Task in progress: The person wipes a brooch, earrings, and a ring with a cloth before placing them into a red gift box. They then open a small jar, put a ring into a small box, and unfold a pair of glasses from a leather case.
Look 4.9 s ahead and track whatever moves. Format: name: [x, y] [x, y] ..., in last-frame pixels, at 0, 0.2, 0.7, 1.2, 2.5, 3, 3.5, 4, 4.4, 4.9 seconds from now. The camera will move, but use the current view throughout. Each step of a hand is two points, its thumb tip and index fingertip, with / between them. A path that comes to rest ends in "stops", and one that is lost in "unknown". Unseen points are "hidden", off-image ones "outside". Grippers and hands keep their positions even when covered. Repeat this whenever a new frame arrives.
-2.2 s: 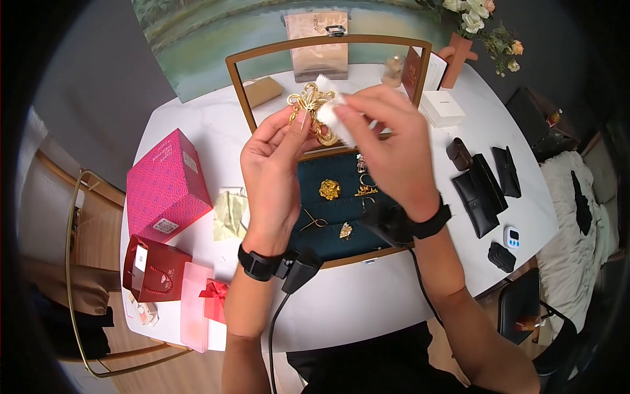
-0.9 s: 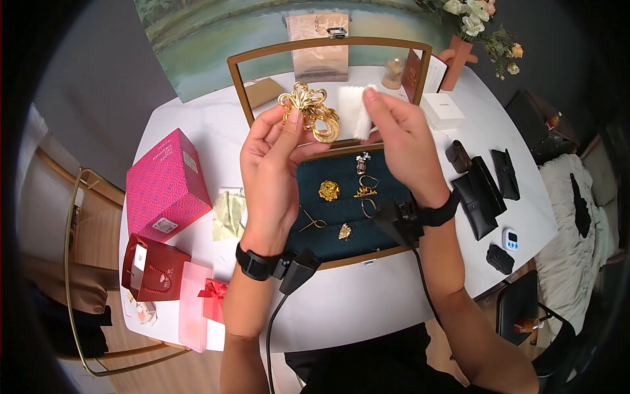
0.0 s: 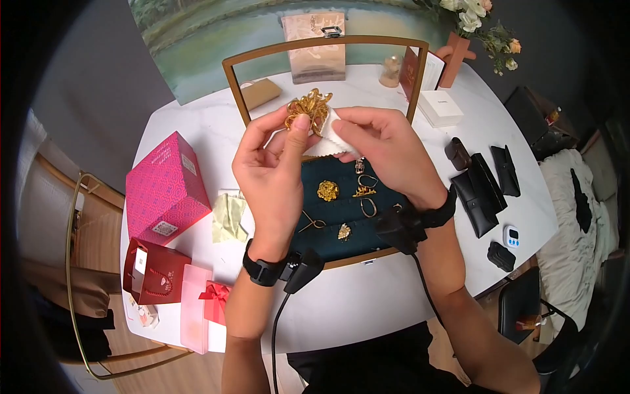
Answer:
gold flower brooch with yellow gem: [309, 110] [314, 111] [311, 110] [307, 109] [313, 113] [315, 122] [323, 129] [315, 121] [312, 119] [311, 113]
white polishing cloth: [330, 141] [338, 143] [343, 146] [357, 107] [334, 120] [346, 116] [346, 116] [350, 105] [336, 118] [336, 127]
left hand: [300, 120]/[296, 107] [306, 122]/[297, 108] [301, 120]/[297, 108] [288, 114]/[296, 102] [311, 124]/[304, 103] [307, 122]/[309, 108] [319, 126]/[316, 111] [303, 118]/[287, 104] [295, 117]/[281, 113] [306, 118]/[320, 113]
right hand: [337, 117]/[323, 124] [336, 123]/[332, 124] [334, 123]/[336, 128] [373, 83]/[351, 96] [331, 120]/[320, 118] [349, 98]/[335, 107] [337, 118]/[328, 108] [366, 84]/[331, 99] [344, 102]/[316, 120] [333, 117]/[331, 96]

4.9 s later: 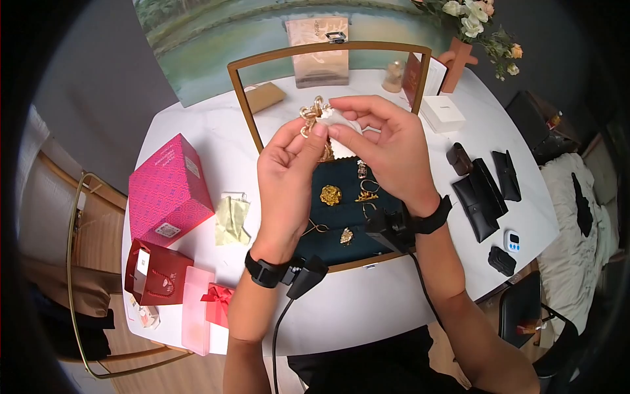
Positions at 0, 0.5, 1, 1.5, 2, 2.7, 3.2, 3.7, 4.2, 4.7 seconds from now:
gold flower brooch with yellow gem: [316, 119] [324, 125] [331, 129] [326, 127] [322, 128] [328, 130] [332, 127] [325, 128] [324, 130] [335, 147]
white polishing cloth: [341, 133] [337, 114] [346, 122] [354, 116] [358, 151] [355, 161] [360, 168] [356, 155] [354, 124] [365, 150]
left hand: [311, 124]/[324, 119] [316, 125]/[330, 119] [330, 131]/[337, 122] [319, 126]/[329, 115] [307, 127]/[319, 111] [319, 131]/[325, 113] [328, 133]/[325, 113] [310, 122]/[324, 113] [323, 127]/[335, 123] [354, 158]/[342, 135]
right hand: [337, 124]/[335, 102] [350, 112]/[344, 107] [348, 119]/[348, 123] [370, 95]/[357, 99] [350, 117]/[351, 108] [346, 130]/[345, 117] [349, 133]/[347, 119] [347, 130]/[349, 109] [368, 113]/[366, 79] [352, 135]/[351, 132]

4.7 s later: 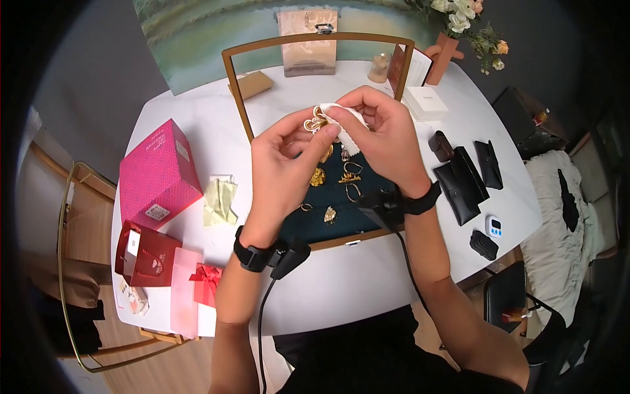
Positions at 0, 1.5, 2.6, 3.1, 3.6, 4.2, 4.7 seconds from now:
gold flower brooch with yellow gem: [319, 123] [348, 302] [365, 259] [323, 235] [324, 211] [309, 205] [312, 208]
white polishing cloth: [345, 126] [371, 313] [404, 253] [331, 226] [403, 170] [443, 161] [392, 193]
left hand: [336, 132]/[325, 113] [340, 306]/[358, 301] [352, 257]/[352, 241] [307, 220]/[317, 209] [311, 210]/[317, 201] [296, 207]/[301, 197] [307, 215]/[307, 197]
right hand: [334, 112]/[334, 110] [356, 294]/[348, 286] [409, 254]/[408, 239] [331, 223]/[323, 211] [407, 164]/[396, 158] [444, 160]/[442, 154] [391, 188]/[399, 186]

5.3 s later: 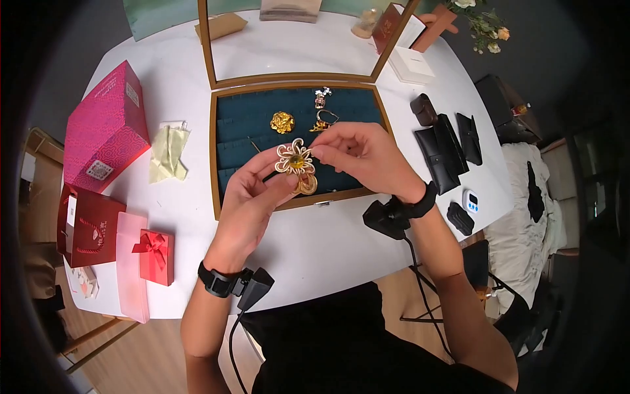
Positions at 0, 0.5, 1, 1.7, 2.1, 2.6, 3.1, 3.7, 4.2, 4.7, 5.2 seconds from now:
gold flower brooch with yellow gem: [297, 164] [344, 116] [367, 118] [358, 106] stops
small gold cluster earring: [298, 168] [298, 168] [298, 168] [298, 168] [298, 168] [297, 169] [293, 147] [259, 149] [251, 144] [254, 147] [258, 150]
left hand: [295, 178]/[295, 147] [290, 172]/[296, 148] [279, 166]/[290, 156] [279, 165]/[290, 159] [255, 157]/[268, 148] [219, 141]/[229, 140] [275, 164]/[256, 133] [266, 157]/[264, 138] [255, 154]/[250, 140] [262, 157]/[257, 141] [265, 161]/[259, 145]
right hand: [319, 154]/[315, 150] [363, 109]/[358, 109] [374, 107]/[372, 110] [363, 96]/[361, 92] [365, 111]/[362, 109] [302, 163]/[303, 155] [294, 139]/[306, 137] [280, 127]/[287, 133] [269, 144]/[270, 140] [267, 150]/[271, 150] [269, 147]/[272, 154]

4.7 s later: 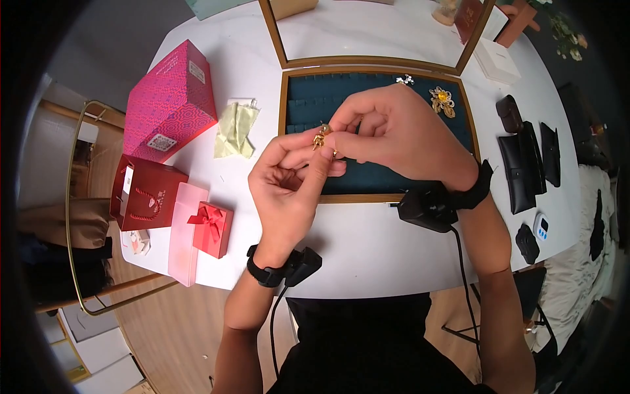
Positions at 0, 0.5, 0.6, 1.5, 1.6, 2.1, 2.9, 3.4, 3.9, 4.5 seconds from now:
small gold cluster earring: [321, 138] [325, 141] [325, 141] [326, 140] [326, 140] [326, 132] [327, 136] [359, 168] [374, 147] [362, 149]
left hand: [328, 151]/[324, 132] [333, 154]/[327, 136] [333, 155]/[327, 136] [333, 152]/[328, 136] [333, 153]/[328, 136] [331, 152]/[318, 121] [326, 153]/[319, 126] [347, 164]/[357, 152] [368, 153]/[374, 140] [357, 160]/[352, 148]
right hand: [334, 145]/[339, 143] [336, 141]/[341, 147] [335, 142]/[341, 148] [337, 143]/[340, 147] [337, 144]/[339, 146] [336, 127]/[336, 143] [353, 133]/[327, 120] [462, 142]/[448, 131] [465, 161]/[454, 154] [457, 159]/[448, 156]

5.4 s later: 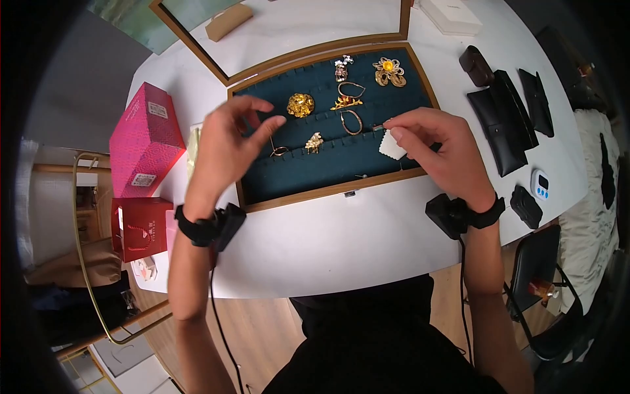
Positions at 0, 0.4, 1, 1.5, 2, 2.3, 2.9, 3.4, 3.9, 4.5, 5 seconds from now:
gold hoop earring with two dangling bars: [278, 150] [278, 150] [280, 149] [286, 150] [208, 64] [167, 3] [201, 55] [220, 63] [208, 91] [209, 98] [205, 91]
left hand: [281, 123]/[269, 113] [262, 136]/[278, 120] [259, 151]/[274, 136] [262, 149]/[273, 143] [224, 70]/[240, 71] [222, 35]/[247, 33] [244, 62]/[264, 69] [251, 68]/[266, 73] [248, 81]/[259, 106] [248, 87]/[271, 106] [246, 85]/[274, 96]
right hand: [396, 133]/[392, 131] [396, 135]/[392, 131] [394, 136]/[390, 132] [393, 137]/[390, 134] [386, 130]/[382, 129] [333, 42]/[318, 19] [267, 47]/[271, 49] [273, 55]/[274, 54] [274, 62]/[263, 58] [269, 63]/[261, 62] [269, 65]/[258, 63]

